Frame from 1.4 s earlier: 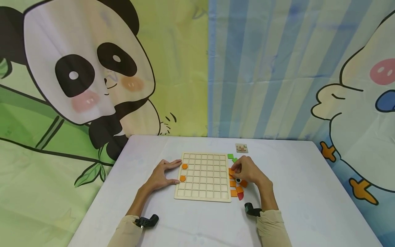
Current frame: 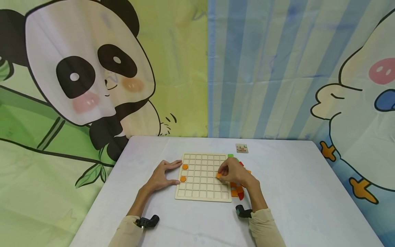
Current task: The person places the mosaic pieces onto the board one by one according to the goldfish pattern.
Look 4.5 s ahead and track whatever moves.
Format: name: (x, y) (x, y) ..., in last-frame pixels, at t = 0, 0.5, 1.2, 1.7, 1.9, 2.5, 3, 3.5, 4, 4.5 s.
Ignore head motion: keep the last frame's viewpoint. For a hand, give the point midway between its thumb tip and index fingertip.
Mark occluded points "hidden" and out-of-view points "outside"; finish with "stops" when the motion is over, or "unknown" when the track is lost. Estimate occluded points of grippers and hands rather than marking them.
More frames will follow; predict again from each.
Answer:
orange hexagon piece: (219, 176) (217, 177) (212, 179) (207, 179) (205, 180) (200, 183) (197, 183) (193, 185) (191, 185) (190, 186)
right hand: (218, 177) (215, 179) (211, 180) (205, 181) (204, 183) (199, 184) (195, 186) (191, 187) (188, 188) (187, 188)

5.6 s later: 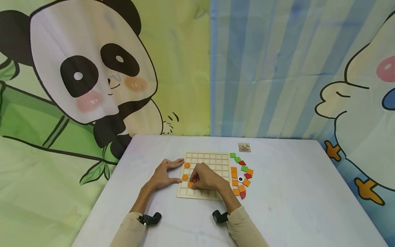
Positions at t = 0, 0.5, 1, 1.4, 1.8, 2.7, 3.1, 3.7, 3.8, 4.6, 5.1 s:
right hand: (188, 187) (192, 183) (211, 176) (222, 173) (228, 177) (240, 190) (241, 197) (241, 199) stops

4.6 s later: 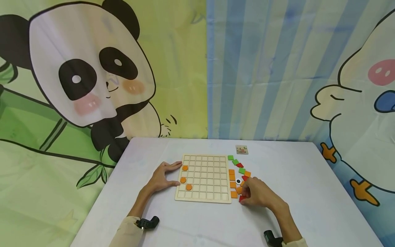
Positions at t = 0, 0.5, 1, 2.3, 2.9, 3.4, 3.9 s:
red quarter-circle piece: (242, 198) (243, 199) (240, 196) (214, 185) (202, 185) (197, 185) (196, 186)
right hand: (241, 202) (240, 203) (239, 200) (214, 190) (201, 190) (196, 191) (194, 191)

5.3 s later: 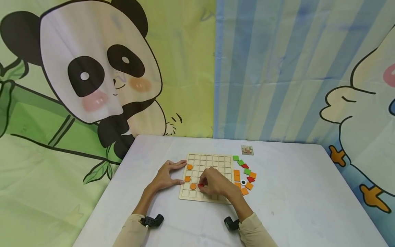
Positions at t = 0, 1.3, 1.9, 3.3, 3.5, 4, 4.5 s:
right hand: (198, 189) (220, 182) (238, 181) (242, 181) (242, 180) (239, 180) (236, 180)

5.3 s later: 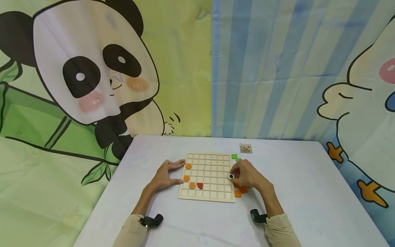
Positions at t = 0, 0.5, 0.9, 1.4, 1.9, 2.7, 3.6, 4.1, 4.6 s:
round black-and-white eye piece: (231, 176) (227, 177) (223, 178) (217, 178) (213, 178) (204, 178) (201, 179) stops
right hand: (230, 179) (225, 180) (221, 180) (215, 181) (211, 181) (201, 180) (199, 179) (198, 180) (203, 179)

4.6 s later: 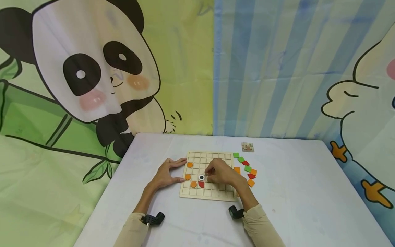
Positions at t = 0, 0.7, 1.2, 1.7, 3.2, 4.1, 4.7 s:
right hand: (205, 178) (228, 168) (235, 169) (237, 169) (239, 170) (235, 170) (230, 170)

